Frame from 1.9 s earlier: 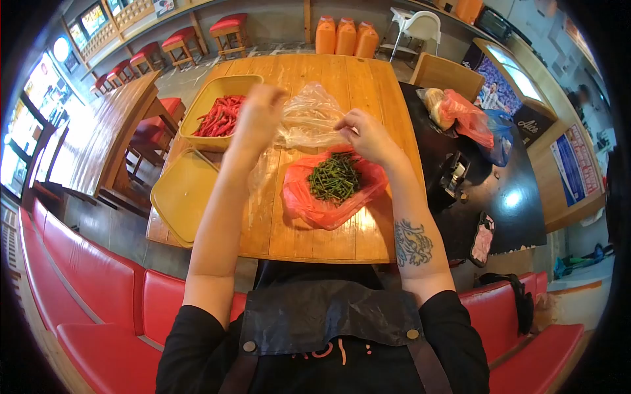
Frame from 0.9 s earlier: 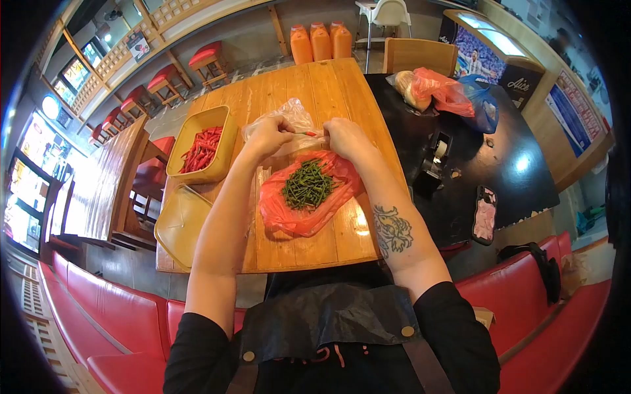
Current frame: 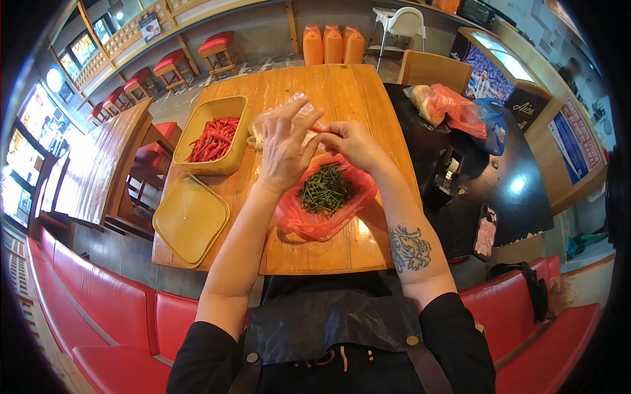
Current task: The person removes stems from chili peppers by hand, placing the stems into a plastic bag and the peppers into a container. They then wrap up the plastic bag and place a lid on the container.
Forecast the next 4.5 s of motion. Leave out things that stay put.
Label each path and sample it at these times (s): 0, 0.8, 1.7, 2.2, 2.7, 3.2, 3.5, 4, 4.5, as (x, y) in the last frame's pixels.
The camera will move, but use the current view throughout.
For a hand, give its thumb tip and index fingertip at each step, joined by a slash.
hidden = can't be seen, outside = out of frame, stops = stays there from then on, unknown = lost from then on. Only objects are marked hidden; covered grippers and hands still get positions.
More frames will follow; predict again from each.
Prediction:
red plastic bag of green stems: (324, 198) (324, 198) (324, 198) (324, 198) (330, 197) (320, 191) (320, 187) (319, 190) (311, 186)
clear plastic bag: (276, 124) (276, 124) (297, 127) (292, 136) (292, 136) (292, 136) (292, 136) (292, 136) (297, 134)
red chili pepper: (317, 129) (314, 144) hidden hidden hidden hidden hidden hidden hidden
left hand: (318, 132)/(313, 119) (310, 144)/(315, 140) (284, 130)/(277, 108) (283, 151)/(259, 121) (311, 198)/(305, 180) (260, 184)/(262, 175) (252, 181)/(251, 166) (297, 159)/(296, 139) (273, 157)/(265, 130)
right hand: (322, 132)/(322, 141) (320, 144)/(323, 146) (330, 183)/(330, 177) (335, 170)/(349, 142) (330, 165)/(336, 165) (350, 150)/(352, 156) (356, 144)/(355, 146) (333, 200)/(335, 180) (309, 205)/(308, 168)

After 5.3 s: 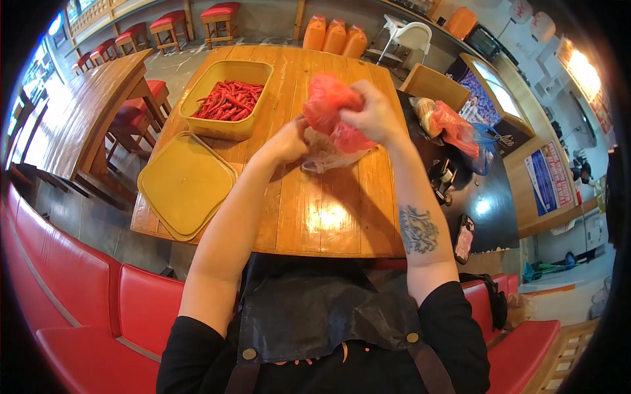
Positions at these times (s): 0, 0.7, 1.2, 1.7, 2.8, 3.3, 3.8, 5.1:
red plastic bag of green stems: (334, 111) (310, 130) (293, 133) (299, 132) (311, 132) (320, 115) (323, 145) (372, 143)
clear plastic bag: (330, 153) (309, 138) (303, 134) (307, 130) (308, 130) (323, 121) (316, 152) (366, 147)
yellow container lid: (186, 184) (186, 184) (186, 184) (186, 184) (186, 184) (186, 184) (186, 184) (246, 88)
thin green chili stem: hidden (364, 149) (351, 148) (371, 119) hidden hidden hidden hidden
left hand: (313, 154)/(321, 126) (301, 114)/(287, 90) (276, 138)/(276, 127) (294, 161)/(290, 123) (313, 163)/(320, 139) (313, 158)/(312, 138) (306, 145)/(301, 125) (204, 120)/(210, 114)
right hand: (343, 113)/(344, 94) (332, 108)/(333, 96) (348, 151)/(348, 137) (377, 130)/(377, 127) (329, 137)/(335, 132) (357, 115)/(359, 116) (325, 152)/(328, 132) (379, 146)/(382, 139)

